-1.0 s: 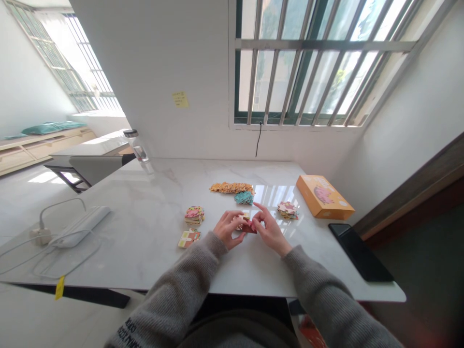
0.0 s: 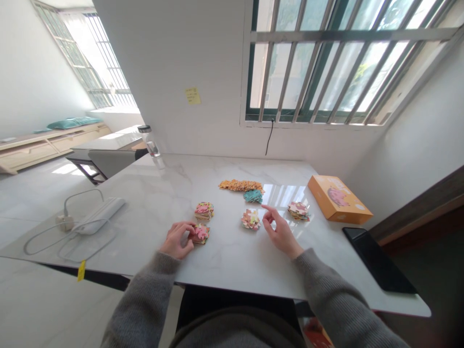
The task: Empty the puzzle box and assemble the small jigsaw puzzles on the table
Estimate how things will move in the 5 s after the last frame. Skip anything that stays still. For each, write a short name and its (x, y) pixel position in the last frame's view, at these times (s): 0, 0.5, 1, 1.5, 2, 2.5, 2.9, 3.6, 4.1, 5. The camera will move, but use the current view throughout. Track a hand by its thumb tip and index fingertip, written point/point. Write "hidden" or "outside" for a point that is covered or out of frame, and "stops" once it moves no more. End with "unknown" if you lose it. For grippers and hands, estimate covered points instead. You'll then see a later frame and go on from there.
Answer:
yellow and brown puzzle piece: (251, 218) (251, 218) (253, 219) (254, 220) (255, 220) (255, 218) (254, 218) (245, 213) (203, 205) (204, 207)
left hand: (188, 240)/(192, 235) (194, 239)/(200, 238) (248, 225)/(252, 215) (245, 225)/(248, 216) (247, 221)/(255, 217) (254, 224)/(254, 215) (253, 225)/(253, 218) (236, 223)/(239, 218) (195, 211)/(197, 208) (201, 218)/(202, 197)
right hand: (264, 220)/(261, 208) (258, 224)/(253, 220) (259, 222)/(254, 220) (259, 225)/(256, 213) (262, 217)/(259, 207) (261, 221)/(259, 207) (259, 225)/(259, 210) (265, 218)/(266, 202) stops

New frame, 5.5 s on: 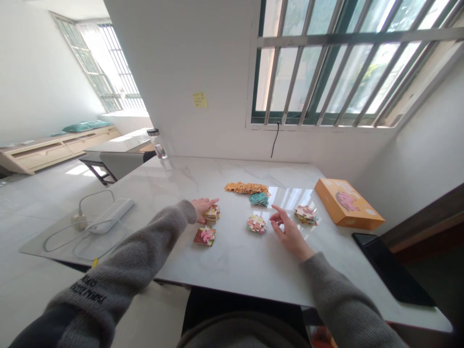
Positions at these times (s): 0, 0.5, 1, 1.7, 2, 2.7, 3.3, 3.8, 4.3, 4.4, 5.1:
cream, green and brown puzzle piece: (256, 222) (256, 222) (256, 222) (256, 224) (256, 221) (259, 221) (261, 225) (260, 224) (261, 222) (259, 220) (211, 208)
left hand: (204, 222)/(218, 201) (209, 224)/(220, 206) (211, 224)/(220, 211) (244, 230)/(251, 219) (248, 226)/(251, 220) (256, 229)/(260, 223) (255, 226)/(261, 219) (259, 233)/(263, 219) (254, 231)/(259, 225) (250, 229)/(255, 225) (205, 214)/(207, 211)
right hand: (273, 221)/(271, 206) (273, 221)/(271, 206) (273, 222)/(271, 206) (260, 228)/(258, 222) (261, 228)/(259, 222) (266, 220)/(266, 217) (267, 223)/(264, 217) (267, 223)/(267, 216) (274, 217)/(276, 202) stops

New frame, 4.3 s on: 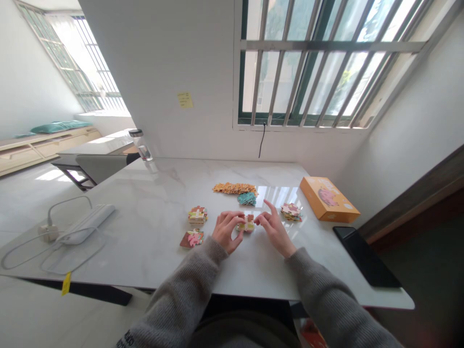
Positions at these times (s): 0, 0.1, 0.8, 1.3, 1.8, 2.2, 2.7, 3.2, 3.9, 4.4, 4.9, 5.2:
cream, green and brown puzzle piece: (247, 221) (245, 220) (198, 211) stops
cream and reddish puzzle piece: hidden hidden (243, 223) (243, 223) (243, 223) (243, 220) (244, 225) (244, 226) (289, 209) stops
left hand: (241, 231)/(245, 225) (237, 230)/(241, 225) (191, 217)/(194, 214) (192, 218)/(195, 215) (192, 219)/(195, 212) (199, 215)/(202, 212) (239, 230)/(241, 223) (242, 232)/(244, 226) (236, 232)/(241, 223) (237, 232)/(241, 224) (238, 229)/(241, 222) (236, 226)/(240, 218)
right hand: (260, 216)/(262, 201) (261, 216)/(264, 200) (260, 219)/(265, 200) (260, 219)/(265, 200) (248, 229)/(246, 221) (250, 226)/(248, 220) (251, 229)/(246, 222) (251, 231)/(248, 226) (291, 212)/(291, 209) (248, 229)/(248, 224) (250, 229)/(245, 220) (261, 222)/(257, 215)

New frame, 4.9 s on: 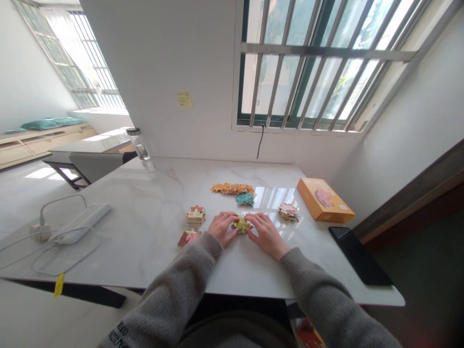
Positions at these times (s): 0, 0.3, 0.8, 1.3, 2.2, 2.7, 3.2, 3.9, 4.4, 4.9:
yellow-green puzzle piece: (242, 224) (249, 217) (286, 209) (288, 209) (288, 209) (288, 209) (288, 209) hidden hidden hidden
pink multicolored puzzle piece: hidden (242, 223) (242, 223) (242, 223) (244, 221) (244, 221) (260, 211) (284, 208) stops
left hand: (237, 229)/(239, 221) (235, 226)/(238, 218) (234, 228)/(238, 222) (240, 235)/(241, 225) (243, 234)/(243, 229) (238, 232)/(242, 229) (239, 232)/(242, 218) (238, 239)/(242, 225) stops
right hand: (249, 229)/(243, 220) (259, 222)/(255, 215) (292, 212)/(291, 209) (251, 231)/(244, 228) (250, 222)/(247, 217) (251, 226)/(246, 217) (265, 217)/(263, 210) (280, 215)/(279, 200) (290, 221)/(278, 214) (278, 217)/(270, 200)

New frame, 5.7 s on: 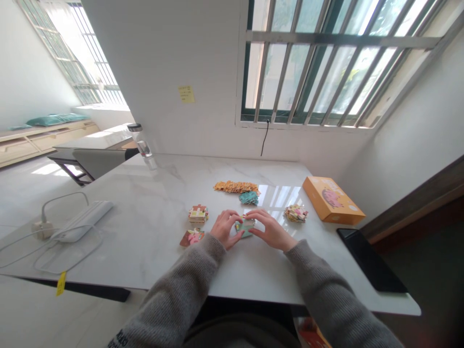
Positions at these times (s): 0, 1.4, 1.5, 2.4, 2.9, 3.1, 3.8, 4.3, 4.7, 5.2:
mint green edge puzzle piece: (245, 224) (198, 210) (198, 210) (198, 211) (198, 211) (198, 211) hidden hidden hidden hidden
mint puzzle piece with red and yellow marks: hidden (245, 230) (245, 230) (245, 225) (246, 226) (240, 222) (200, 210) stops
left hand: (242, 231)/(241, 224) (192, 217)/(198, 213) (192, 217)/(198, 213) (228, 229)/(233, 223) (238, 232)/(242, 226) (229, 228)/(234, 222) (192, 216)/(197, 213) (194, 215)/(197, 211) (234, 235)/(242, 227) (237, 232)/(241, 226)
right hand: (249, 230)/(245, 220) (253, 222)/(249, 209) (253, 222)/(250, 209) (249, 231)/(244, 221) (248, 233)/(244, 218) (249, 231)/(246, 212) (252, 228)/(247, 212) (250, 229)/(246, 223) (247, 230)/(246, 224) (245, 234)/(242, 222)

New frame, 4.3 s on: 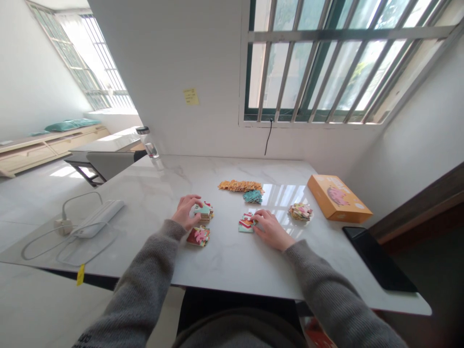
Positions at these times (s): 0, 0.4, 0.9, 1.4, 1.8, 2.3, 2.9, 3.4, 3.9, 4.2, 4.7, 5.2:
mint puzzle piece with red-orange stripes: (246, 223) (247, 223) (248, 220) (248, 220) (222, 203) (202, 204) (202, 208) stops
mint patterned puzzle piece: hidden hidden hidden hidden (250, 218) (250, 218) (250, 218) (250, 217) (241, 224) (201, 225) (234, 229) (237, 230)
left hand: (199, 213)/(202, 209) (239, 232)/(246, 225) (242, 229)/(245, 224) (241, 231)/(246, 224) (215, 212)/(222, 207) (194, 213)/(200, 209) (197, 213)/(202, 209) (238, 227)/(245, 222) (233, 232)/(239, 228) (198, 232)/(202, 231) (230, 240)/(234, 241) (236, 240)/(239, 226)
right hand: (254, 226)/(250, 220) (251, 227)/(250, 222) (249, 231)/(246, 219) (249, 229)/(246, 218) (255, 221)/(252, 209) (256, 219)/(252, 209) (254, 222)/(250, 215) (254, 224)/(251, 214) (251, 228)/(248, 213) (256, 221)/(250, 212) (240, 227)/(237, 215) (241, 226)/(239, 212)

